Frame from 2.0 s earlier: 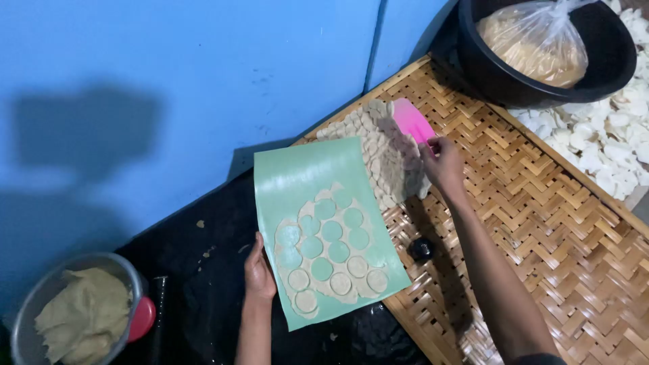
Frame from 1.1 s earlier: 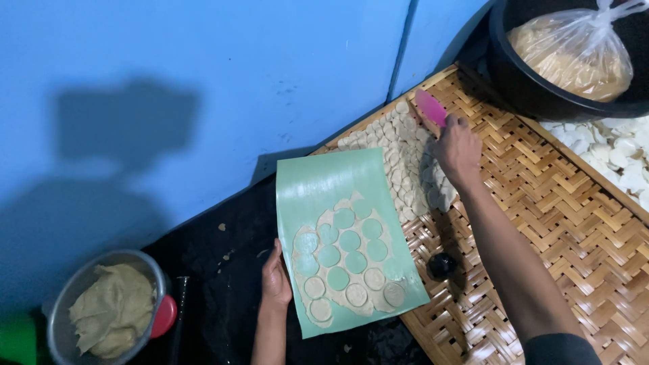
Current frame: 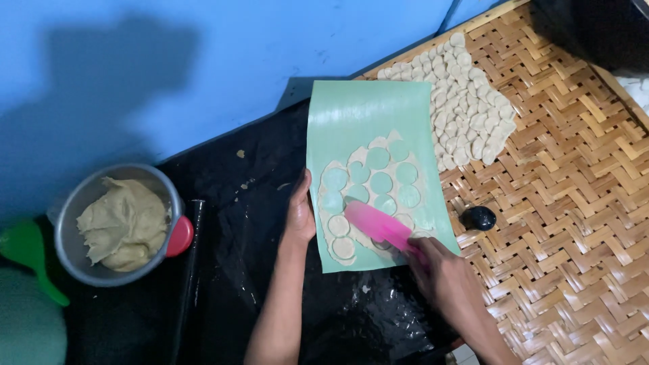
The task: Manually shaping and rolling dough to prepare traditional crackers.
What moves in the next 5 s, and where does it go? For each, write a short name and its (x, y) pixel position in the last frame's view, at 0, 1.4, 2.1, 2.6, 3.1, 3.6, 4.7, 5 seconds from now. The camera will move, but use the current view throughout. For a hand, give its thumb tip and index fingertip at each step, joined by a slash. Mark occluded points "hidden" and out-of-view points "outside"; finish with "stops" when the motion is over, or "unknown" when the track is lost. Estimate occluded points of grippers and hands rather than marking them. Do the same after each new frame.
pink spatula: (381, 227) (483, 108) (490, 48) (490, 53) (504, 49) (409, 165) (378, 241) (377, 241)
round dough disc: (339, 226) (463, 82) (470, 31) stops
right hand: (407, 258)/(412, 244) (493, 142)/(492, 142) (495, 70)/(498, 75) (494, 75)/(495, 79) (506, 75)/(519, 70) (439, 194)/(442, 182) (407, 259)/(410, 252) (410, 263)/(406, 260)

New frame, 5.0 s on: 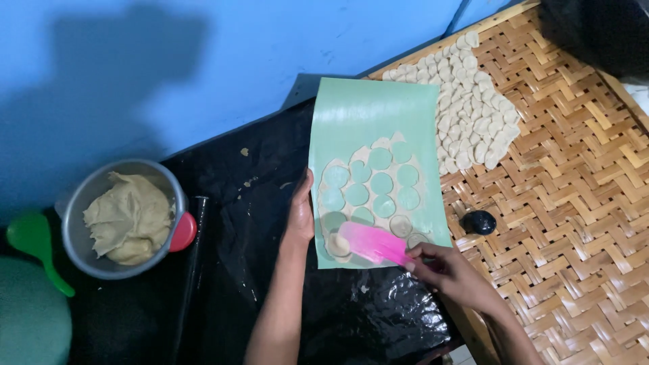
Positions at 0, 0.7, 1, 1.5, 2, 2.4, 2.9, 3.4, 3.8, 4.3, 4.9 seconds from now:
green plastic sheet: (377, 173) (375, 177) (377, 178) (377, 179) (375, 171) (372, 162) stops
pink spatula: (377, 244) (521, 65) (501, 58) (503, 61) (468, 100) (417, 213) (418, 229) stops
leftover dough trimmings: (369, 200) (371, 199) (372, 200) (372, 201) (372, 195) (366, 187) stops
round dough disc: (340, 243) (497, 42) (477, 37) (475, 47) stops
right hand: (410, 268)/(406, 264) (525, 93)/(532, 94) (508, 84)/(514, 83) (508, 85)/(518, 83) (482, 133)/(490, 130) (446, 240)/(450, 231) (444, 263)/(451, 251) (444, 262)/(447, 248) (442, 261)/(444, 245) (447, 259)/(451, 246) (438, 252)/(446, 247)

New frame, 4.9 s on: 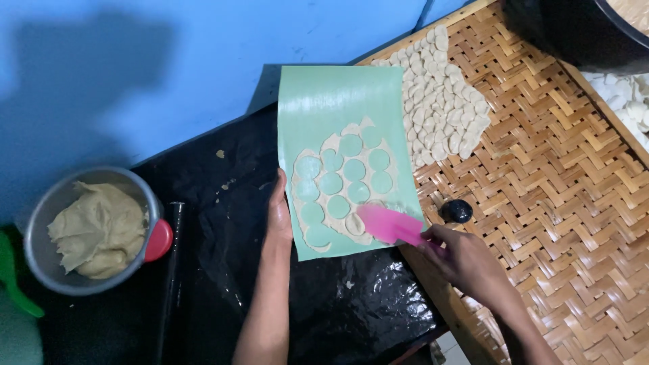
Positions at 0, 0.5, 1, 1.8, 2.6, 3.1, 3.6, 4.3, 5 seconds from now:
pink spatula: (392, 225) (393, 217) (492, 77) (490, 62) (423, 215) (424, 216) (418, 215) (409, 218) (496, 97)
round dough disc: (356, 224) (362, 212) (467, 56) (461, 51) stops
round dough disc: hidden hidden (379, 210) (381, 209) (379, 212) (378, 212) (378, 212) (379, 208) (474, 76)
right hand: (418, 246)/(426, 240) (429, 243)/(423, 240) (496, 106)/(505, 106) (498, 92)/(506, 85) (447, 244)/(453, 237) (447, 245)/(453, 234) (445, 240)/(449, 233) (440, 246)/(436, 243) (500, 132)/(501, 133)

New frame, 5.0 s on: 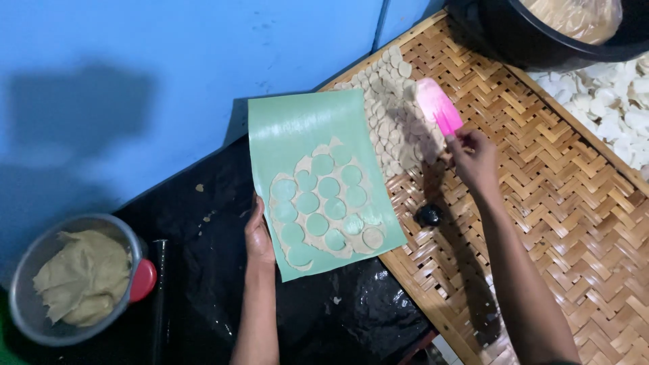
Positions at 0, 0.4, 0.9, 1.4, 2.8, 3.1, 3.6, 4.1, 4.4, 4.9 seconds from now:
green plastic sheet: (318, 184) (323, 186) (323, 186) (319, 183) (318, 180) (317, 179) (322, 181) (322, 182) (321, 181) (284, 216)
pink spatula: (440, 107) (436, 79) (439, 84) (394, 180) (402, 236) (438, 157) (443, 86) (449, 91) (436, 108) (408, 195)
leftover dough trimmings: (322, 206) (324, 206) (324, 207) (321, 205) (321, 205) (319, 203) (324, 203) (323, 205) (323, 202) (294, 238)
round dough disc: (418, 91) (417, 67) (413, 78) hidden hidden hidden hidden hidden hidden hidden
round dough disc: (372, 237) (375, 237) (375, 238) (371, 236) (372, 230) (410, 143) (419, 73) (418, 83) hidden hidden
left hand: (258, 199)/(268, 181) (261, 198)/(272, 182) (262, 199)/(271, 182) (259, 201)/(274, 184) (258, 198)/(277, 185) (257, 197)/(275, 182) (262, 198)/(280, 183) (262, 200)/(277, 184) (261, 199)/(277, 183) (222, 247)/(234, 223)
right hand: (450, 137)/(452, 138) (445, 105)/(448, 108) (453, 103)/(460, 101) (424, 205)/(427, 196) (436, 260)/(431, 259) (460, 188)/(455, 190) (454, 109)/(455, 113) (460, 113)/(465, 109) (449, 140)/(456, 134) (428, 232)/(433, 221)

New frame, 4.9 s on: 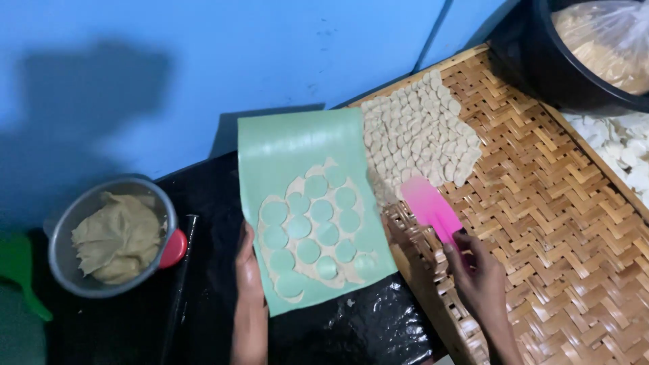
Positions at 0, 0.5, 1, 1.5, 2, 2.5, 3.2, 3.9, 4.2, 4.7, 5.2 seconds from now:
green plastic sheet: (311, 208) (278, 229) (283, 247) (288, 230) (287, 231) (284, 227) (282, 225) (286, 230) stops
pink spatula: (433, 209) (363, 231) (364, 244) (361, 225) (342, 231) (368, 249) (313, 272) (324, 180) (296, 224) (279, 195) (306, 242)
leftover dough trimmings: (313, 232) (286, 251) (296, 265) (292, 253) (293, 256) (296, 256) (278, 260) (283, 245) (283, 245) (289, 244) (279, 255)
left hand: (249, 226)/(262, 206) (208, 252)/(213, 243) (258, 346)/(221, 343) (270, 339)/(240, 307) (272, 336)/(245, 308) (266, 333)/(239, 307) (269, 329)/(239, 304) (270, 332)/(243, 308) stops
right hand: (448, 248)/(454, 238) (388, 265)/(391, 250) (382, 277)/(389, 266) (385, 258)/(389, 246) (365, 257)/(367, 246) (398, 281)/(395, 271) (338, 305)/(337, 286) (349, 207)/(351, 195) (333, 238)/(328, 227) (315, 204)/(309, 192) (343, 243)/(323, 240)

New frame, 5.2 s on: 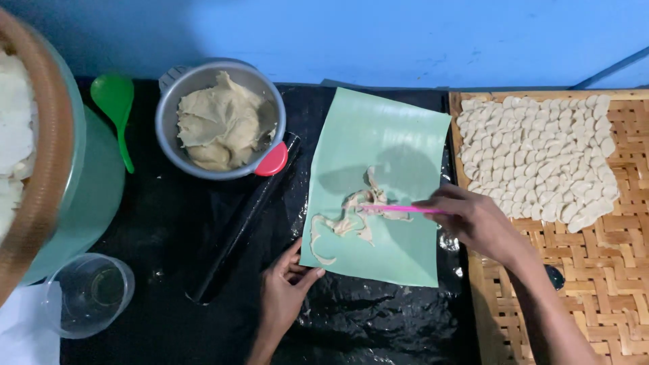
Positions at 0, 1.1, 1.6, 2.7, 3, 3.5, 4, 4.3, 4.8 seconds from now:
pink spatula: (393, 209) (411, 239) (343, 249) (410, 220) (369, 228) (380, 192) (369, 236) (373, 230) (399, 222)
leftover dough trimmings: (360, 208) (368, 200) (370, 198) (374, 194) (364, 193) (360, 204) (347, 227) (346, 228) (354, 229)
left hand: (322, 272)/(304, 237) (310, 269)/(302, 239) (287, 246)/(306, 243) (310, 263)/(307, 246) (309, 267)/(307, 249) (308, 267)/(304, 251) (306, 267)/(304, 251) (305, 268)/(303, 252) (309, 272)/(306, 255)
right hand: (432, 226)/(412, 215) (463, 278)/(454, 248) (406, 292)/(368, 256) (422, 269)/(425, 248) (412, 298)/(395, 251) (420, 227)/(415, 206) (442, 279)/(403, 248) (442, 278)/(411, 249) (431, 279)/(416, 247)

